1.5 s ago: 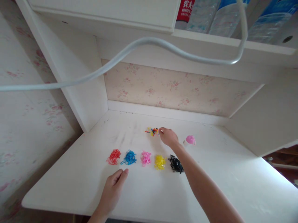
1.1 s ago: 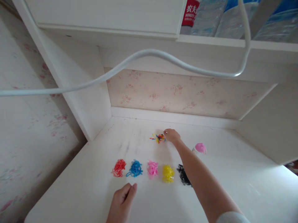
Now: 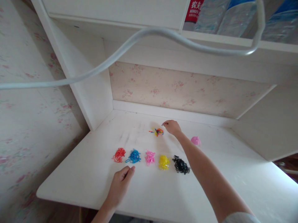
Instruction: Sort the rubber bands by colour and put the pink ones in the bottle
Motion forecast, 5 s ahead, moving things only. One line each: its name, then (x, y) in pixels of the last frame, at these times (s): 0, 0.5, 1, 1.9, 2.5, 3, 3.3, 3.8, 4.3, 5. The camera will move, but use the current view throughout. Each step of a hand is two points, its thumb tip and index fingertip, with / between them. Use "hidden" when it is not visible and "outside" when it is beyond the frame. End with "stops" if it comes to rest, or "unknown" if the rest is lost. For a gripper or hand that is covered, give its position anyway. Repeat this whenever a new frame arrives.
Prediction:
black rubber band: (162, 125) (189, 152) hidden hidden hidden hidden hidden hidden hidden hidden
yellow rubber band: hidden hidden hidden hidden (156, 130) (154, 130) (155, 130) (168, 153) hidden hidden
left hand: (134, 168)/(126, 179) (135, 170)/(126, 181) (136, 171)/(128, 181) (159, 132)/(158, 133) (157, 130)/(156, 131) (154, 132)/(154, 131) (154, 132)/(154, 132) (165, 154)/(167, 152) (162, 151)/(163, 151) (129, 174)/(128, 177)
right hand: (164, 124)/(163, 125) (193, 152)/(190, 150) (201, 171)/(197, 170) (197, 170)/(193, 171) (196, 169)/(193, 171) (196, 169)/(193, 171) (197, 169)/(193, 171) (197, 170)/(193, 171) (197, 170)/(193, 170) (195, 172)/(192, 172)

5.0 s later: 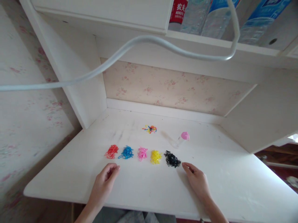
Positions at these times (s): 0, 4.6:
left hand: (120, 167)/(119, 171) (157, 145)/(157, 146)
right hand: (184, 164)/(182, 165) (192, 189)/(188, 183)

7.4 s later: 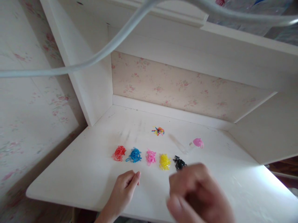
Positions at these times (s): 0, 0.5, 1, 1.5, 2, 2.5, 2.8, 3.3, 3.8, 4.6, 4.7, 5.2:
red rubber band: hidden hidden hidden hidden (159, 133) (159, 132) (130, 144) hidden hidden hidden hidden hidden
left hand: (139, 173)/(136, 187) (139, 173)/(137, 187) (140, 173)/(137, 187) (140, 172)/(137, 187) (140, 173)/(137, 187) (140, 173)/(137, 187) (140, 172)/(137, 187) (141, 173)/(137, 186) (153, 164)/(149, 175) (156, 131)/(154, 128) (155, 132)/(154, 128) (154, 126)/(152, 127)

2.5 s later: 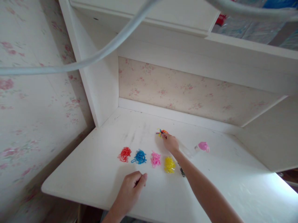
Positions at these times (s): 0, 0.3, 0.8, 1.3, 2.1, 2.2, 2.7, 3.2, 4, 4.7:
red rubber band: (164, 135) (136, 146) hidden hidden hidden hidden hidden hidden hidden hidden
red rubber band: hidden hidden hidden hidden (160, 130) (160, 131) (159, 129) (134, 147) hidden hidden
left hand: (147, 175)/(143, 189) (147, 174)/(143, 188) (147, 174)/(144, 188) (159, 166)/(155, 177) (160, 134)/(158, 131) (160, 135)/(158, 131) (159, 129)/(157, 130) (134, 146)/(132, 150) (128, 163)/(127, 164) (128, 167)/(132, 159)
right hand: (163, 135)/(161, 137) (140, 146)/(139, 150) (146, 152)/(145, 160) (208, 194)/(205, 192) (201, 193)/(193, 190) (200, 193)/(193, 190) (202, 193)/(195, 191) (200, 197)/(195, 193) stops

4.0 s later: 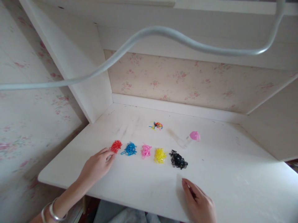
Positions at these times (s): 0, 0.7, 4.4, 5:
left hand: (114, 154)/(114, 155) (115, 158)/(120, 151) (115, 167)/(119, 164) (153, 132)/(151, 131)
right hand: (184, 185)/(182, 182) (184, 184)/(182, 181) (186, 161)/(184, 163) (189, 168)/(184, 169)

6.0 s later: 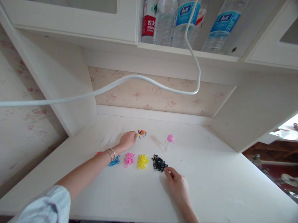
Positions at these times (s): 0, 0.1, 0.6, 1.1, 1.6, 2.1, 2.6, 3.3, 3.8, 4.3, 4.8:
yellow rubber band: (138, 135) (140, 138) (144, 159) hidden hidden hidden hidden hidden hidden hidden hidden
yellow rubber band: hidden hidden hidden hidden hidden (138, 135) (139, 134) (143, 157) hidden hidden hidden
left hand: (137, 136)/(137, 137) (139, 140)/(140, 142) (142, 158)/(143, 161) (125, 156)/(126, 157) (107, 174)/(102, 179) (107, 173)/(103, 178) (106, 173)/(104, 178) (108, 172)/(107, 176) (114, 171)/(113, 175) (136, 141)/(137, 141) (140, 137)/(138, 138)
right hand: (167, 169)/(164, 171) (167, 169)/(164, 171) (167, 170)/(164, 172) (166, 170)/(164, 172) (149, 155)/(149, 157) (137, 137)/(140, 136) (138, 133)/(140, 134) (146, 156)/(146, 164) (169, 172)/(168, 173) stops

